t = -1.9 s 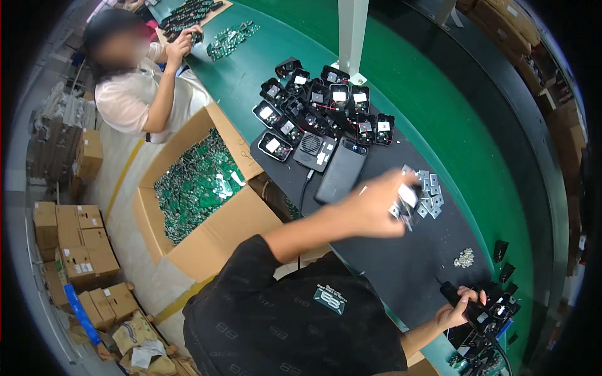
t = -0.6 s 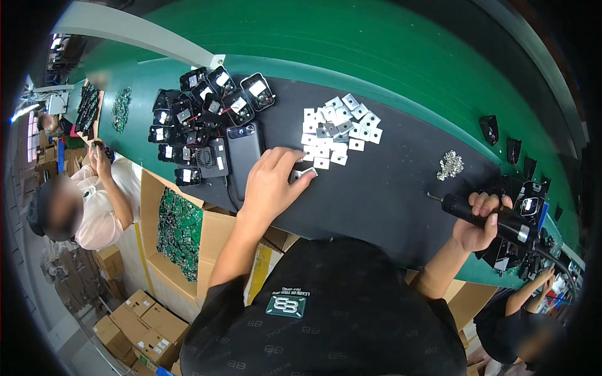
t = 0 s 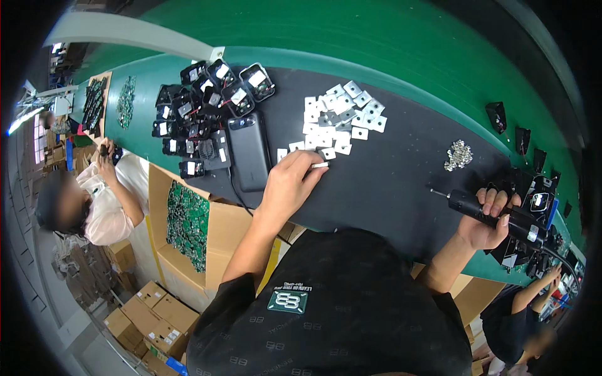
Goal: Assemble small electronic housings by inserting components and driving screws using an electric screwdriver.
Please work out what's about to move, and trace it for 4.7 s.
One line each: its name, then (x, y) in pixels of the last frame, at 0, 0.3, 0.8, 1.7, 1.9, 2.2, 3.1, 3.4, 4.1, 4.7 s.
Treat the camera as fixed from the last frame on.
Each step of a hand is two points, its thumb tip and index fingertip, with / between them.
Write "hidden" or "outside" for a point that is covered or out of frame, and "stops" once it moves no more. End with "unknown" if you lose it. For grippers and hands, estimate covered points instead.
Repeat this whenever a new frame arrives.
black electric screwdriver: (495, 217) (486, 227) (483, 258) (493, 257) (496, 247) (496, 247) (497, 257) (497, 256) (493, 251) (483, 230)
black plastic housing with red wire: (496, 116) (496, 116) (496, 116) (467, 124) (404, 175) (402, 175) (398, 172) (398, 172) (398, 172) (399, 190)
small metal plate with hole: (320, 165) (339, 171) (477, 137) hidden hidden hidden hidden hidden hidden hidden
left hand: (322, 171)/(318, 164) (337, 177)/(334, 171) (473, 142)/(470, 133) (465, 117)/(469, 105) (403, 167)/(411, 153) (414, 213)/(423, 181) (424, 233)/(420, 222) (424, 234)/(419, 222) (418, 232)/(416, 217) (397, 202)/(415, 169)
right hand: (505, 221)/(514, 198) (483, 233)/(495, 208) (469, 266)/(480, 240) (490, 263)/(499, 241) (498, 254)/(508, 231) (506, 262)/(522, 233) (509, 279)/(527, 251) (509, 279)/(526, 248) (500, 274)/(518, 246) (482, 241)/(504, 217)

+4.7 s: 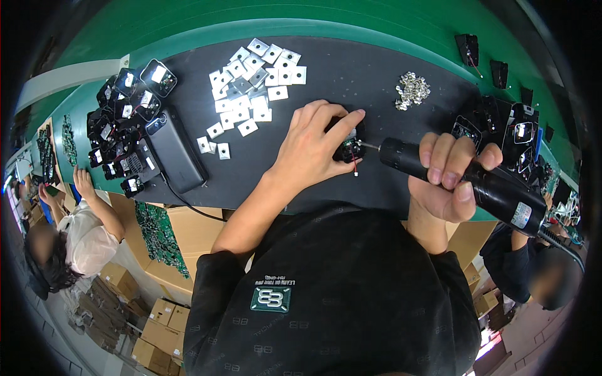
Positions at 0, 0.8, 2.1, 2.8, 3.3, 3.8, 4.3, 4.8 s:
black electric screwdriver: (463, 181) (447, 167) (458, 206) (481, 193) (490, 202) (495, 167) (496, 166) (499, 163)
black plastic housing with red wire: (346, 144) (348, 140) (112, 134) hidden hidden hidden hidden hidden
small metal plate with hole: hidden hidden hidden hidden hidden hidden (232, 157) (264, 154)
left hand: (350, 158)/(360, 115) (355, 159)/(363, 113) (129, 139)/(88, 140) (92, 145)/(76, 152) (226, 156)/(215, 142) (228, 156)/(219, 137) (234, 163)/(226, 144) (263, 163)/(256, 149)
right hand: (464, 197)/(489, 160) (427, 168)/(455, 149) (439, 208)/(472, 166) (479, 203)/(511, 158) (488, 207)/(519, 179) (492, 156)/(517, 145) (496, 160)/(524, 143) (506, 161)/(528, 141)

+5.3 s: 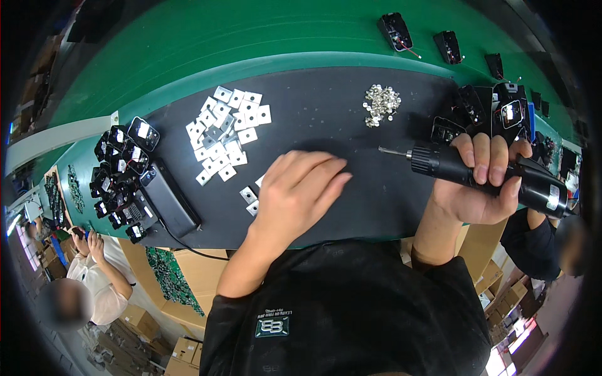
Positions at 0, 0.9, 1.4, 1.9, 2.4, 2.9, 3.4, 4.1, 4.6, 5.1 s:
black electric screwdriver: (487, 176) (480, 182) (482, 186) (481, 188) (471, 184) (479, 189) (489, 194) (465, 184) (453, 195) (461, 203)
black plastic housing with red wire: (395, 32) (395, 32) (395, 32) (395, 32) (395, 32) (395, 32) (376, 21) (342, 91) (313, 181) (315, 178)
small metal plate with hole: (261, 181) (261, 181) (261, 181) (261, 181) (271, 181) (298, 148) (360, 29) hidden hidden hidden
left hand: (339, 178)/(336, 163) (375, 185)/(365, 174) (374, 185)/(367, 172) (375, 192)/(367, 176) (281, 190)/(271, 172) (296, 150)/(287, 143) (360, 31)/(352, 23) (345, 87)/(339, 68) (322, 161)/(312, 141) (321, 171)/(312, 168)
right hand: (517, 184)/(528, 141) (513, 201)/(521, 152) (521, 211)/(529, 158) (518, 215)/(531, 163) (499, 202)/(506, 156) (487, 208)/(493, 167) (485, 214)/(490, 180) (495, 192)/(496, 156) (491, 193)/(490, 172) (481, 212)/(486, 174)

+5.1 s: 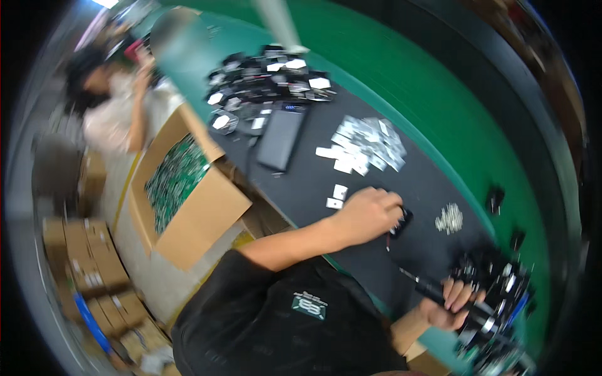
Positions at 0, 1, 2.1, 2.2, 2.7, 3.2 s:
black electric screwdriver: (455, 304) (461, 302) (462, 268) (461, 267) (459, 263) (454, 260)
left hand: (391, 223)/(390, 217) (388, 223)/(396, 216) (385, 250)/(414, 223) stops
right hand: (465, 315)/(480, 295) (462, 317)/(478, 299) (460, 278)/(481, 264) (459, 277)/(481, 264) (453, 274)/(478, 261) (438, 274)/(466, 260)

